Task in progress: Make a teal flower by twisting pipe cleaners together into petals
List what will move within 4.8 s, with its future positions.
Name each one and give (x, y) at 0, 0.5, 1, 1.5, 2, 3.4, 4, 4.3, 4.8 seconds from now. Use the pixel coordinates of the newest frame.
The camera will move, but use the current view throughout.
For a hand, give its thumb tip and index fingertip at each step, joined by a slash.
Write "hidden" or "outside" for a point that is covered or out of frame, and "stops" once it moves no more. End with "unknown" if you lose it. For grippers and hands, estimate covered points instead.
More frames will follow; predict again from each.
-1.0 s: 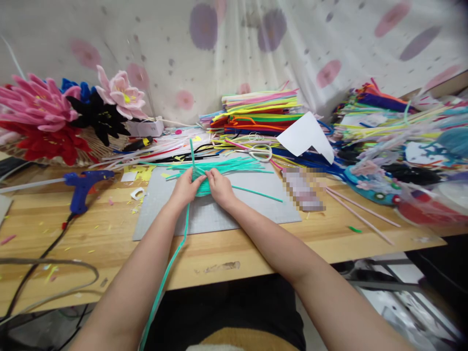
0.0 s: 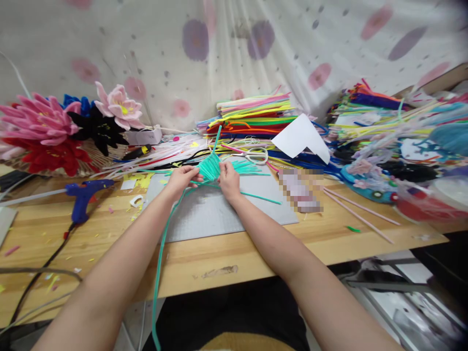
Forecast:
teal pipe cleaner frond with long stem: (208, 171) (200, 177) (186, 167) (192, 167) (195, 163) (206, 167) stops
left hand: (203, 169)/(201, 172) (194, 178)/(191, 185) (187, 176)/(185, 176) (194, 178)/(193, 175) (194, 178)/(191, 174) (204, 183)/(194, 181) stops
right hand: (220, 164)/(218, 170) (213, 169)/(213, 167) (215, 188)/(214, 190) (213, 177)/(206, 173) (207, 182)/(203, 180) (204, 183)/(213, 159) stops

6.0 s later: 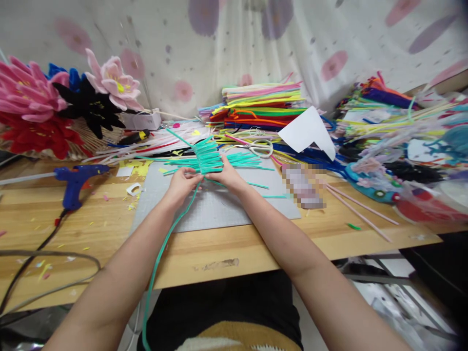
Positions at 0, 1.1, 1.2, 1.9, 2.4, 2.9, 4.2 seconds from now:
left hand: (206, 177)/(196, 172) (204, 178)/(199, 179) (204, 179)/(199, 180) (205, 176)/(200, 179) (208, 175)/(202, 178) (208, 179)/(206, 178) (209, 177)/(209, 176)
right hand: (204, 177)/(212, 157) (205, 177)/(210, 155) (203, 179)/(208, 155) (206, 174)/(212, 154) (203, 176)/(209, 161) (205, 174)/(212, 160) (206, 172)/(210, 169)

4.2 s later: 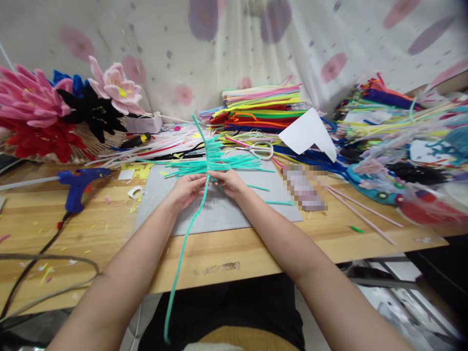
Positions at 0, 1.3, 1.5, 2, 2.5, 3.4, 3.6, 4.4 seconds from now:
left hand: (209, 179)/(210, 178) (204, 180)/(206, 175) (204, 181)/(203, 175) (206, 180)/(205, 175) (205, 181)/(202, 177) (204, 181)/(204, 177) (204, 182)/(203, 177) (208, 181)/(198, 174)

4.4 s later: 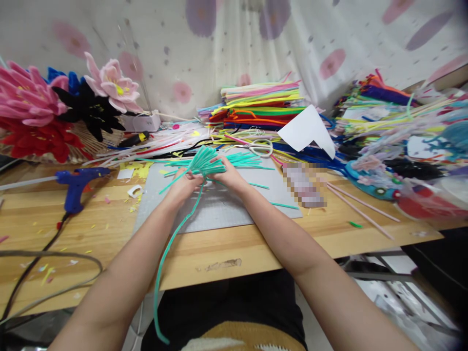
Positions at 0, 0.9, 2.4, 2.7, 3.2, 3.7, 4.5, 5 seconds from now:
teal pipe cleaner frond with long stem: (205, 164) (198, 162) (187, 163) (185, 163) (175, 162) (180, 162) (179, 163) (184, 164)
single teal pipe cleaner: hidden hidden (192, 185) (202, 177) (198, 176) (201, 179) (196, 177) (186, 174)
left hand: (208, 179)/(197, 172) (206, 176)/(200, 175) (205, 172)/(199, 176) (211, 177)/(201, 177) (199, 164)/(194, 174) (199, 169)/(196, 177) (199, 174)/(197, 180) (201, 178)/(199, 180)
right hand: (207, 176)/(212, 163) (210, 174)/(213, 177) (217, 166)/(222, 166) (218, 167)/(219, 166) (211, 174)/(210, 169) (212, 177)/(209, 175) (212, 174)/(213, 176) (207, 185)/(205, 169)

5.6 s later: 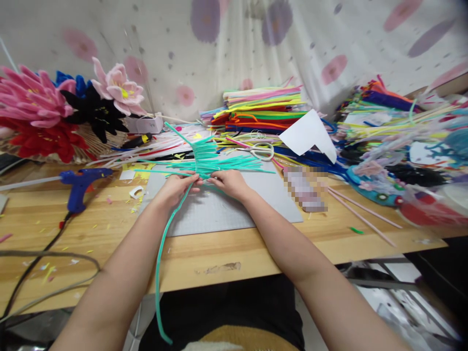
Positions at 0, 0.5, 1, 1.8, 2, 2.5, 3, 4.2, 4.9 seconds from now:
teal pipe cleaner frond with long stem: (203, 160) (203, 157) (209, 159) (211, 157) (217, 156) (211, 165) (194, 148) (213, 157) (214, 155)
single teal pipe cleaner: (179, 174) (181, 162) (183, 160) (190, 157) (192, 156) hidden hidden (217, 198) (195, 164)
left hand: (201, 175)/(199, 175) (200, 170)/(196, 176) (208, 173)/(202, 180) (204, 170)/(202, 175) (205, 173)/(194, 161) (208, 170)/(206, 168) (197, 159)/(192, 165) (213, 179)/(209, 181) (207, 174)/(206, 183)
right hand: (207, 180)/(210, 181) (205, 178)/(206, 176) (204, 179)/(203, 177) (205, 176)/(205, 171) (208, 170)/(209, 167) (207, 171)/(206, 168) (210, 169)/(211, 164) (207, 172)/(210, 173) (205, 167)/(211, 172)

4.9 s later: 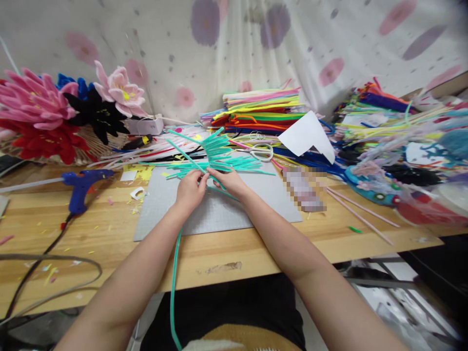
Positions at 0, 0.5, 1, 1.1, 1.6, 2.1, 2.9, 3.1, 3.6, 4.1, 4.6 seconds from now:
teal pipe cleaner frond with long stem: (214, 156) (215, 159) (208, 168) (208, 168) (203, 171) (180, 162) (181, 161) (183, 156) (177, 160) (180, 163) (189, 168)
left hand: (208, 175)/(206, 184) (206, 173)/(204, 179) (208, 172)/(206, 179) (208, 172)/(206, 179) (210, 175)/(205, 178) (206, 167)/(199, 173) (196, 169)/(191, 170) (195, 169)/(190, 170) (198, 169)/(189, 169) (197, 173)/(190, 175) (201, 178)/(198, 176)
right hand: (206, 168)/(211, 173) (207, 175)/(208, 171) (205, 178)/(205, 173) (205, 178)/(205, 171) (207, 177)/(206, 169) (207, 180)/(205, 166) (209, 174)/(215, 177) (212, 177)/(216, 181) (215, 172)/(213, 169) (215, 178)/(211, 174) (220, 170)/(216, 174)

